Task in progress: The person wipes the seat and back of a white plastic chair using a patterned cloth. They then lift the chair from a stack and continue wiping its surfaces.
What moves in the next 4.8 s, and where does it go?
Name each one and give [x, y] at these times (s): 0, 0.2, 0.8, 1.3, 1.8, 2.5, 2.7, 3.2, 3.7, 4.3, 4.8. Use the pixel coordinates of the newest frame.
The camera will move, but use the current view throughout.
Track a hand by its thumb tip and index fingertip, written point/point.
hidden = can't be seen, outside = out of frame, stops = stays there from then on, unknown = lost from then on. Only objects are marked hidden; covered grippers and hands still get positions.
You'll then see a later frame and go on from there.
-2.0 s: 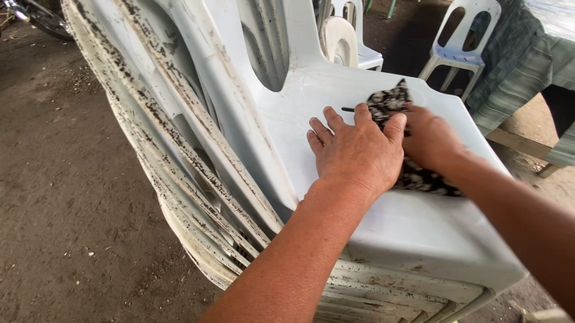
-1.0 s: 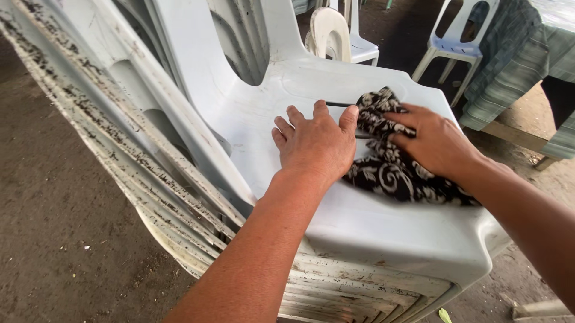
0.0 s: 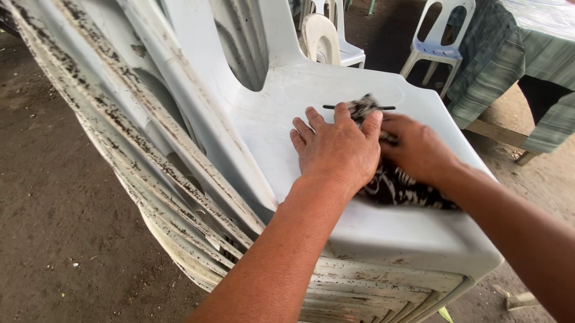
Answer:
black and cream patterned cloth: [388, 170] [378, 165] [362, 192] [378, 181] [414, 192] [388, 188] [347, 202] [328, 173] [320, 186] [308, 129] [285, 145]
left hand: [375, 113]/[338, 107] [375, 114]/[337, 107] [373, 113]/[338, 108] [378, 103]/[333, 98] [393, 121]/[355, 117] [386, 124]/[354, 112] [368, 114]/[345, 112] [347, 96]/[343, 82] [320, 101]/[325, 83] [268, 109]/[290, 95] [235, 99]/[247, 118]
right hand: [372, 146]/[370, 128] [360, 150]/[364, 140] [342, 168]/[346, 159] [356, 150]/[356, 137] [395, 161]/[389, 139] [375, 149]/[386, 143] [349, 159]/[360, 155] [324, 122]/[339, 112] [331, 107]/[332, 114] [306, 103]/[319, 102] [300, 105]/[307, 103]

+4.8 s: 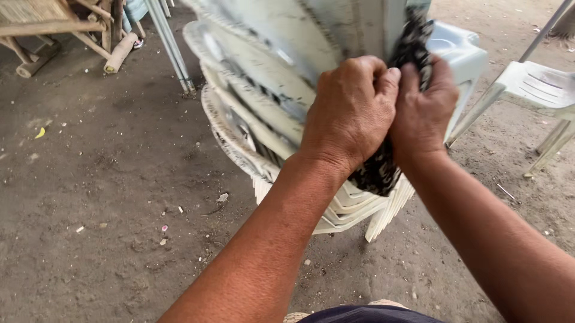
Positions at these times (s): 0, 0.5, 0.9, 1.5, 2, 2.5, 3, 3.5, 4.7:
black and cream patterned cloth: [395, 103] [387, 76] [375, 85] [376, 33] [379, 41] [374, 89] [379, 90] [389, 73] [355, 112]
left hand: [395, 69]/[389, 87] [348, 20]/[348, 14] [328, 16]/[333, 13] [331, 21]/[328, 17] [329, 21]/[321, 12] [326, 31]/[316, 20] [316, 16]/outside [330, 20]/outside [328, 63]/outside
right hand: [409, 60]/[406, 58] [420, 25]/[438, 10] [379, 59]/[406, 34] [380, 32]/outside [392, 19]/outside [382, 67]/[402, 38] [392, 64]/[433, 36] [382, 83]/[411, 30] [386, 59]/[406, 18]

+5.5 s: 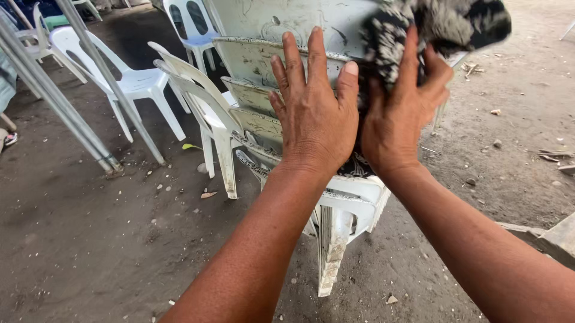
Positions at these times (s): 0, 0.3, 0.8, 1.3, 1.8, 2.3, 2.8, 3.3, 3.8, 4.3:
black and cream patterned cloth: [395, 58] [385, 77] [342, 53] [343, 49] [313, 67] [334, 92] [320, 112] [314, 90] [265, 99] [252, 98]
left hand: [352, 67]/[316, 28] [338, 63]/[297, 22] [315, 21]/outside [291, 56]/[259, 0] [271, 75]/[245, 32] [275, 73]/[262, 37] [263, 78]/[256, 52] [255, 60]/[245, 37] [230, 71]/[219, 51] [218, 61]/[212, 48]
right hand: [375, 79]/[408, 28] [384, 92]/[415, 45] [348, 21]/outside [350, 63]/[360, 13] [314, 74]/[328, 30] [342, 83]/[347, 65] [321, 90]/[331, 77] [322, 68]/[326, 53] [273, 83]/[273, 64] [251, 71]/[243, 42]

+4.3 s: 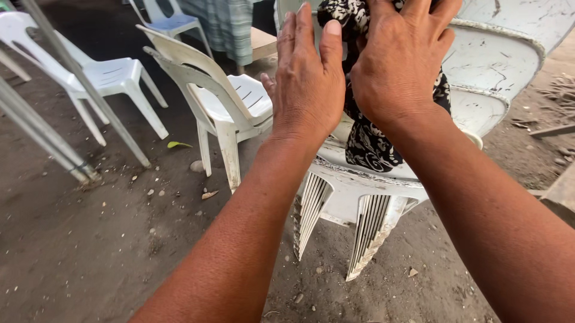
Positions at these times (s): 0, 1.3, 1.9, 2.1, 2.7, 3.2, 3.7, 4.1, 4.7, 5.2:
black and cream patterned cloth: [368, 85] [334, 80] [415, 146] [405, 170] [459, 201] outside outside outside [555, 148] [518, 107]
left hand: [333, 31]/[302, 6] [303, 47]/[288, 28] [395, 105]/[382, 62] [393, 130]/[382, 75] [421, 180]/[423, 135] [521, 294]/[551, 245] outside outside [549, 121]/[524, 90] [526, 70]/[483, 80]
right hand: [369, 45]/outside [338, 69]/[335, 44] [440, 120]/[448, 79] [412, 139]/[432, 110] [472, 189]/[475, 183] [554, 260]/[541, 257] outside outside [517, 109]/[506, 103] [493, 91]/[480, 89]

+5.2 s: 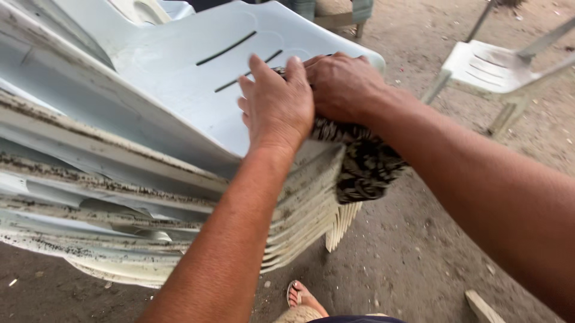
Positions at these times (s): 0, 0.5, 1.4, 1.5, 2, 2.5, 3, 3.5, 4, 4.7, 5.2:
black and cream patterned cloth: [355, 144] [370, 147] [348, 75] [330, 58] [351, 76] [350, 87] [288, 135] [276, 144] [341, 115] [300, 63] [287, 33]
left hand: [297, 61]/[250, 59] [312, 61]/[259, 61] [334, 36]/[291, 50] [338, 36]/[293, 49] [342, 24]/[294, 40] [300, 33]/[251, 47] [226, 87]/[161, 114] [261, 74]/[195, 86] [311, 66]/[257, 87] [331, 39]/[280, 59] [302, 59]/[271, 82]
right hand: [299, 95]/[306, 93] [319, 128]/[313, 99] [309, 56]/[303, 39] [288, 41]/[293, 32] [310, 60]/[307, 38] [301, 83]/[282, 62] [232, 157]/[195, 140] [237, 155]/[204, 138] [297, 126]/[274, 112] [253, 72]/[231, 47] [232, 44]/[210, 18]

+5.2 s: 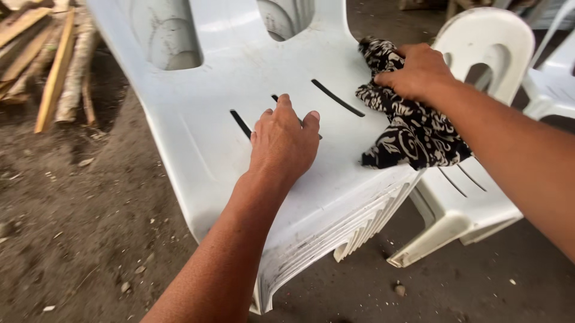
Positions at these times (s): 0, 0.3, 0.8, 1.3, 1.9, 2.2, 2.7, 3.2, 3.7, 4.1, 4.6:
black and cream patterned cloth: [409, 117] [429, 102] [368, 101] [349, 115] stops
white plastic chair: [265, 94] [265, 94] [265, 94] [274, 112] [275, 110] [283, 103] [275, 52] [324, 7] outside outside outside
left hand: [315, 116]/[284, 102] [359, 96]/[318, 84] [319, 66]/[294, 62] [232, 146]/[223, 127] [218, 167]/[206, 207] [226, 159]/[217, 192] [148, 134]/[139, 141] [159, 75]/[148, 73] outside outside outside
right hand: [374, 80]/[401, 52] [392, 64]/[397, 36] [355, 13]/outside [382, 91]/[387, 88] [394, 78]/[390, 98] [401, 72]/[396, 93] [425, 16]/[415, 35] outside outside outside outside

